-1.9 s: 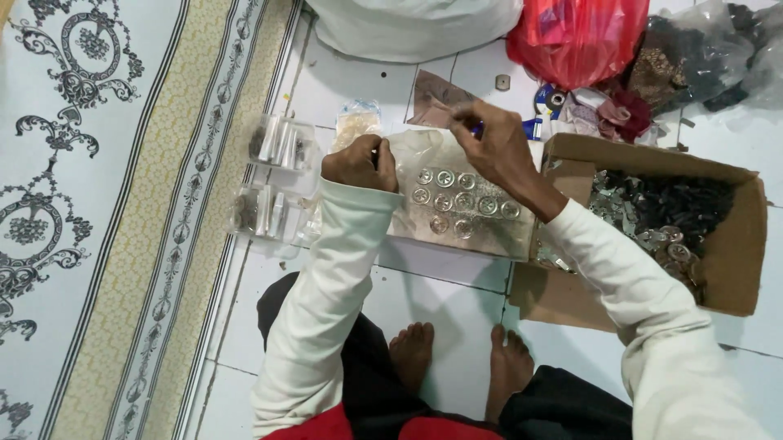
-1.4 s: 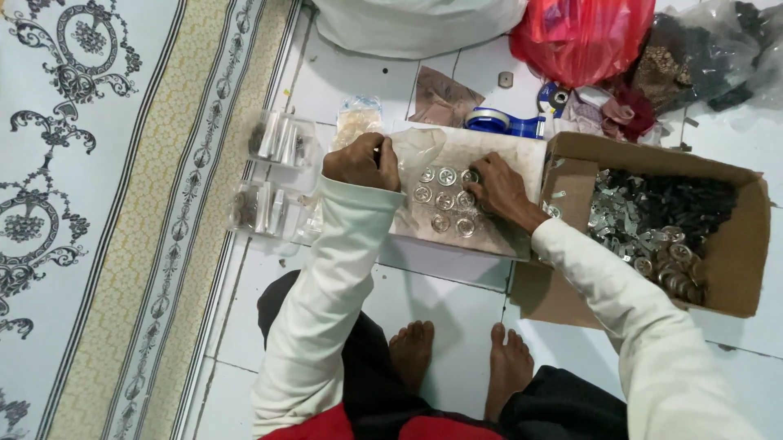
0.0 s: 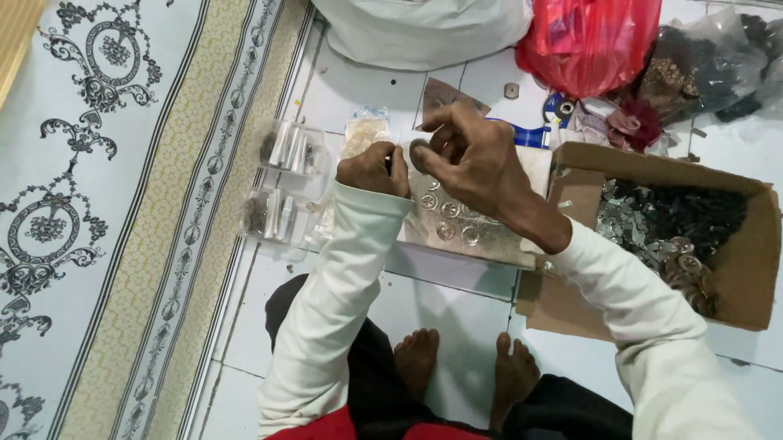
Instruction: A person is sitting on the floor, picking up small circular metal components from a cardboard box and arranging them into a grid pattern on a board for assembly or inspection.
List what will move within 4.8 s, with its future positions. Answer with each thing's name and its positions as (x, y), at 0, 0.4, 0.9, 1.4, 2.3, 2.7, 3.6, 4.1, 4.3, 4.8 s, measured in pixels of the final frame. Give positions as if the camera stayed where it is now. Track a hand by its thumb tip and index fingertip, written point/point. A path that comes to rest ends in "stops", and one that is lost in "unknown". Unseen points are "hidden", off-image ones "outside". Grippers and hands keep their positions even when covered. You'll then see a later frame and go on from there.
clear plastic bag: (414, 183) (420, 163) (415, 167) (413, 167) (415, 166) (415, 166) (412, 162) (419, 162) stops
round metal disc: (434, 183) (434, 183) (434, 177) hidden hidden (450, 143) hidden hidden hidden hidden
right hand: (418, 153)/(428, 128) (448, 132)/(449, 125) (432, 179)/(440, 169) (420, 180)/(421, 167) (422, 173)/(430, 155) (440, 151)/(441, 137) (455, 132)/(453, 124) (528, 221)/(513, 207) (531, 227)/(524, 217) (519, 214)/(519, 204)

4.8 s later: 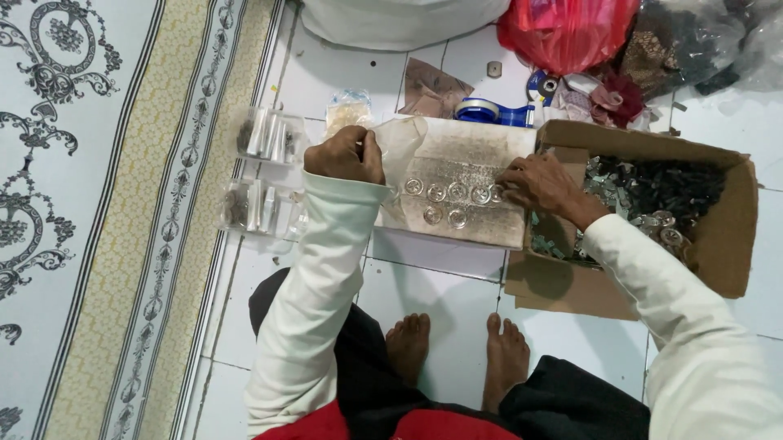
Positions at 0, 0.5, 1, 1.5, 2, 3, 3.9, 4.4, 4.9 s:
round metal disc: (500, 193) (483, 189) (494, 188) (498, 174) (482, 124) hidden hidden hidden hidden
round metal disc: (481, 194) (479, 192) (493, 188) (498, 174) (482, 124) hidden hidden hidden hidden
round metal disc: (458, 191) (458, 191) (458, 191) (458, 191) (458, 191) (452, 194) (459, 187) (465, 184) (459, 113)
round metal disc: (436, 192) (436, 192) (436, 192) (436, 192) (436, 192) (436, 192) (456, 188) (463, 185) (453, 118)
right hand: (504, 195)/(503, 184) (471, 201)/(483, 179) (490, 199)/(492, 176) (497, 180)/(499, 165) (481, 123)/(484, 108) (445, 187)/(433, 170) (453, 199)/(454, 179) (471, 195)/(458, 179) (468, 112)/(467, 97)

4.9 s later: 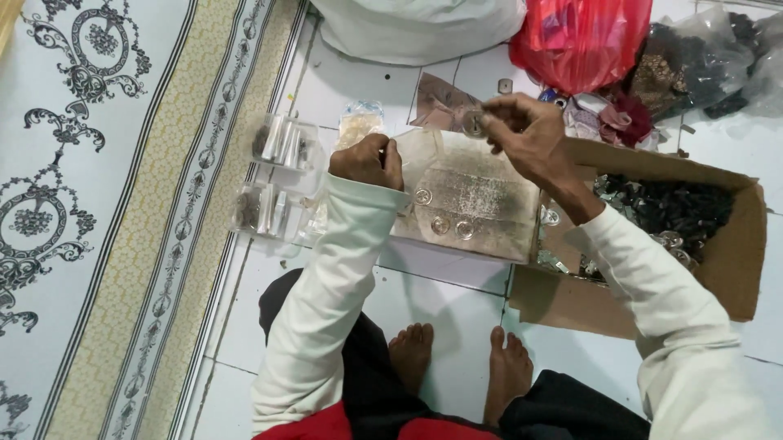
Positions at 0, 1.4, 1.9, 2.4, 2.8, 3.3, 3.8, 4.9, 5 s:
clear plastic bag: (416, 159) (397, 154) (397, 153) (411, 157) (407, 155) (408, 155) (407, 156) (416, 161) (416, 161)
round metal disc: (423, 196) (416, 182) (416, 179) (433, 112) hidden hidden hidden hidden hidden
round metal disc: (465, 229) (465, 229) (465, 229) (465, 229) (465, 229) (459, 226) (460, 214) (462, 126) (443, 134)
round metal disc: (439, 225) (439, 225) (439, 225) (439, 225) (439, 225) (439, 225) (439, 225) (463, 126) (444, 134)
left hand: (388, 141)/(390, 151) (365, 138)/(368, 144) (364, 138)/(369, 142) (378, 141)/(382, 147) (376, 138)/(379, 149) (377, 138)/(381, 145) (376, 140)/(379, 145) (385, 144)/(387, 150) (385, 146)/(387, 152)
right hand: (484, 121)/(484, 107) (407, 192)/(402, 177) (411, 189)/(418, 180) (442, 113)/(451, 95) (445, 114)/(445, 111) (458, 234)/(454, 209) (453, 231)/(448, 205) (465, 124)/(470, 99) (442, 134)/(454, 111)

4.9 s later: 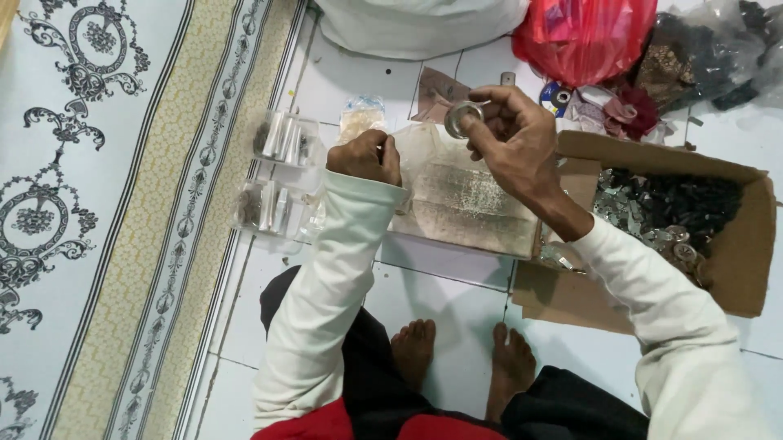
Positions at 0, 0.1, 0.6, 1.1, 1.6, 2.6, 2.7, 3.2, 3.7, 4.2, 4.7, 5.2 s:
clear plastic bag: (417, 156) (416, 156) (419, 171) (445, 199) (450, 184) (466, 173) (465, 177) (462, 188) (470, 194) (473, 195) (477, 188) (479, 196)
round metal disc: (462, 120) (442, 128) hidden hidden hidden hidden hidden hidden hidden hidden hidden hidden
round metal disc: (462, 120) (442, 128) hidden hidden hidden hidden hidden hidden hidden hidden hidden hidden
left hand: (386, 140)/(388, 145) (385, 141)/(388, 147) (388, 141)/(386, 146) (418, 170)/(420, 167) (419, 176)/(421, 172) (438, 200)/(443, 192) (438, 218)/(441, 210) (437, 228)/(438, 217) (440, 233)/(439, 225) (436, 237)/(436, 229) (451, 222)/(457, 217) (426, 249)/(431, 236)
right hand: (466, 118)/(471, 93) (442, 128)/(454, 105) (427, 182)/(419, 162) (447, 181)/(435, 186) (474, 199)/(473, 184) (486, 215)/(474, 201) (479, 224)/(471, 208) (452, 171)/(461, 148) (479, 160)/(481, 154) (477, 183)/(472, 156) (491, 247)/(484, 203) (489, 250)/(482, 242)

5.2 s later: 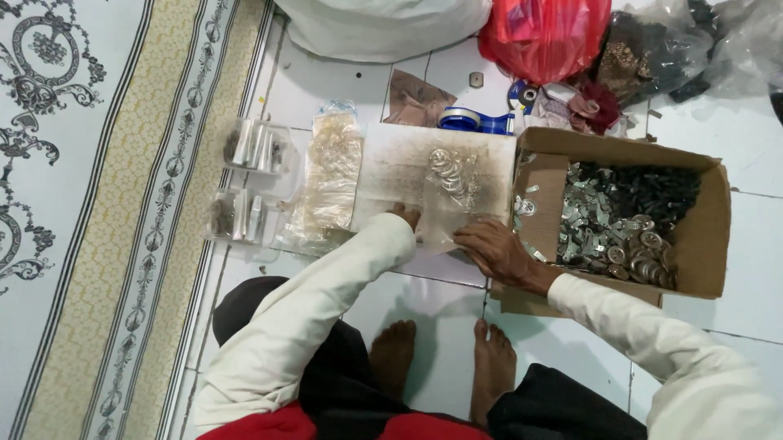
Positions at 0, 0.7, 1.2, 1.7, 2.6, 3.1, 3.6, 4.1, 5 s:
clear plastic bag: (450, 193) (442, 194) (443, 184) (442, 186) (444, 185) (446, 184) stops
left hand: (402, 249)/(406, 235) (419, 228)/(431, 217) (413, 224)/(416, 215) (418, 215)/(409, 209) (425, 222)/(426, 221) (426, 227)/(424, 222) (423, 224)/(424, 217) (419, 213)/(421, 206) (426, 217)/(427, 213)
right hand: (460, 246)/(454, 239) (462, 235)/(446, 223) (455, 231)/(450, 217) (456, 220)/(465, 206) (452, 219)/(448, 216) (451, 227)/(452, 223) (449, 228)/(451, 221) (458, 214)/(454, 209) (448, 222)/(450, 214)

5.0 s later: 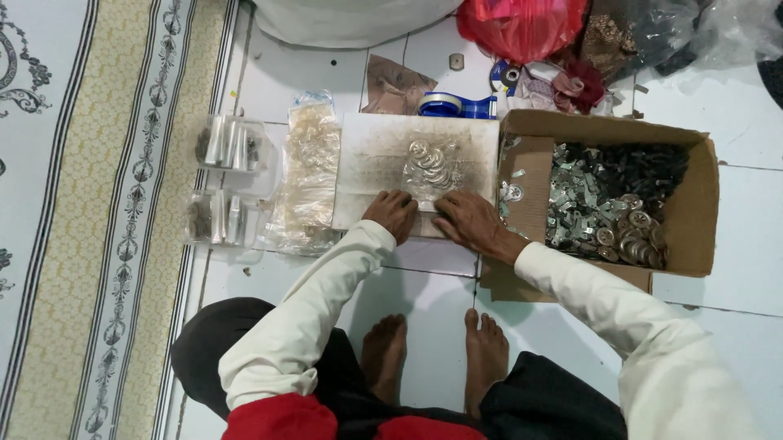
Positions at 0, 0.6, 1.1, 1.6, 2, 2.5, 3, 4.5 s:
clear plastic bag: (432, 171) (430, 174) (432, 191) (432, 187) (431, 184) (433, 182) (427, 182) (424, 189)
left hand: (414, 212)/(415, 208) (418, 210)/(416, 206) (418, 223)/(417, 222) (413, 213)/(410, 200) (416, 213)/(416, 213) (417, 213)/(415, 207) (409, 200)/(402, 192) (429, 229)/(437, 203)
right hand: (437, 217)/(438, 208) (439, 205)/(444, 202) (443, 223)/(445, 223) (446, 211)/(448, 207) (446, 212)/(443, 209) (444, 210)/(446, 207) (444, 202)/(448, 195) (479, 111)/(475, 110)

